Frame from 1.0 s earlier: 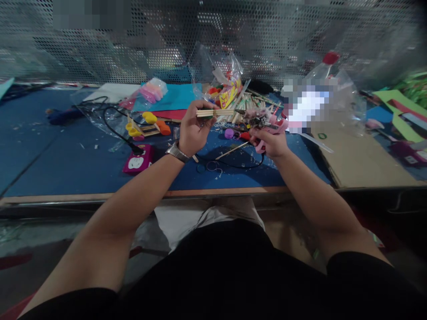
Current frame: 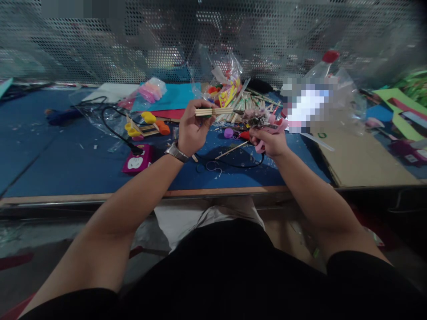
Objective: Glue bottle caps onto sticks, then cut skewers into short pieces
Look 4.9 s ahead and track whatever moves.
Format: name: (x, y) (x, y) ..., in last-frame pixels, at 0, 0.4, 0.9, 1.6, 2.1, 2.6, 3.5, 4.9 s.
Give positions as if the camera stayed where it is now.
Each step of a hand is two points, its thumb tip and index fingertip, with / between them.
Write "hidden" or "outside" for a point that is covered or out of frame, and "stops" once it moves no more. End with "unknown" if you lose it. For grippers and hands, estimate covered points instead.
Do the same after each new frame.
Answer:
wooden stick frame with green cap: (210, 112) (210, 112) (209, 112) (208, 111) (208, 111) (194, 101) (203, 107) (218, 122)
purple bottle cap: (228, 133) (228, 133) (228, 133) (228, 133) (228, 133) (228, 133) (248, 121) (245, 122)
pink hot glue gun: (268, 131) (268, 131) (268, 131) (267, 131) (266, 131) (251, 128) (266, 120) (270, 122)
left hand: (214, 122)/(210, 108) (214, 120)/(210, 108) (214, 119)/(210, 106) (215, 121)/(209, 107) (215, 121)/(211, 108) (199, 100)/(194, 101) (202, 104)/(205, 109) (222, 122)/(217, 118)
right hand: (246, 130)/(256, 134) (244, 129)/(256, 133) (245, 130)/(255, 136) (246, 130)/(253, 133) (245, 129)/(252, 133) (230, 137)/(234, 126) (242, 122)/(250, 116) (243, 126)/(252, 121)

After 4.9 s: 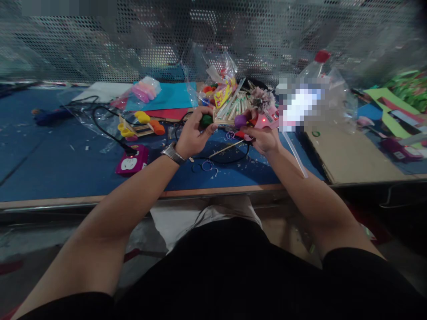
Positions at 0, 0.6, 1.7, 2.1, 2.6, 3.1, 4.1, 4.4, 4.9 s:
left hand: (217, 121)/(212, 118) (222, 129)/(214, 123) (223, 133)/(214, 124) (222, 129)/(213, 123) (222, 131)/(214, 123) (222, 131)/(215, 125) stops
right hand: (238, 125)/(247, 120) (237, 133)/(251, 123) (236, 135)/(250, 126) stops

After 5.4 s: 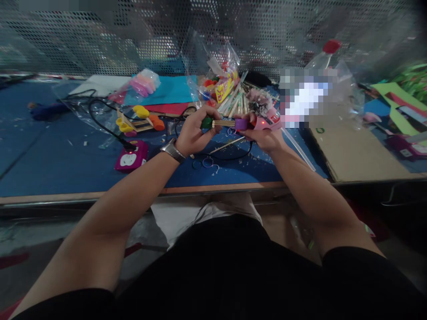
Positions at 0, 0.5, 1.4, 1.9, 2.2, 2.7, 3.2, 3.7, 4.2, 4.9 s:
left hand: (223, 129)/(218, 120) (223, 128)/(219, 119) (223, 129)/(219, 119) (220, 129)/(214, 108) (219, 129)/(214, 108) (222, 125)/(217, 123) stops

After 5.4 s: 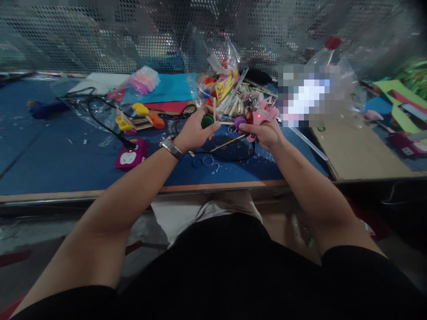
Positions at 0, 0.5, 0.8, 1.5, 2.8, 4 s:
wooden stick frame with green cap: (215, 120) (214, 119) (214, 120) (204, 116) (205, 131) (201, 132)
purple bottle cap: (240, 123) (240, 123) (239, 123) (225, 123) (222, 128) (223, 128)
pink hot glue gun: (262, 116) (263, 115) (263, 114) (264, 113) (261, 115) (251, 110)
left hand: (225, 123)/(217, 120) (224, 121)/(216, 119) (224, 121)/(217, 120) (209, 120)/(205, 117) (212, 113)/(205, 120) (137, 66)/(170, 98)
right hand: (236, 127)/(247, 119) (243, 115)/(246, 116) (242, 112)/(245, 114) (244, 110)/(247, 114) (238, 113)/(244, 119) (238, 129)/(239, 113)

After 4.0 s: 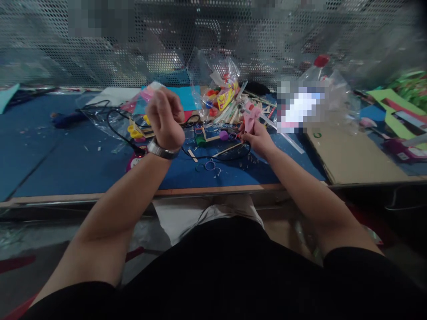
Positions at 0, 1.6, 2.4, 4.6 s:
pink hot glue gun: (251, 118) (246, 122) (245, 124) (246, 126)
left hand: (153, 86)/(178, 109) (248, 267)/(228, 171) outside/(267, 168) (258, 226)/(229, 198)
right hand: (239, 136)/(239, 121) (245, 129)/(253, 128) (249, 126)/(253, 131) (247, 109)/(240, 110)

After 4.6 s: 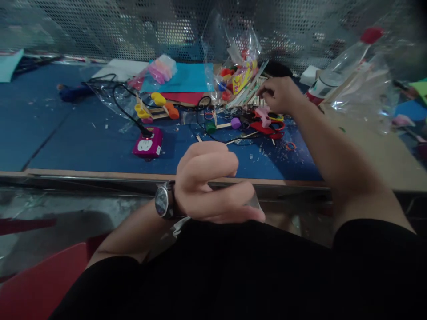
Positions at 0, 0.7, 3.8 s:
left hand: (271, 227)/(241, 195) (248, 208)/(232, 187) (242, 136)/(237, 131)
right hand: (263, 95)/(255, 96) (308, 139)/(309, 124) unknown

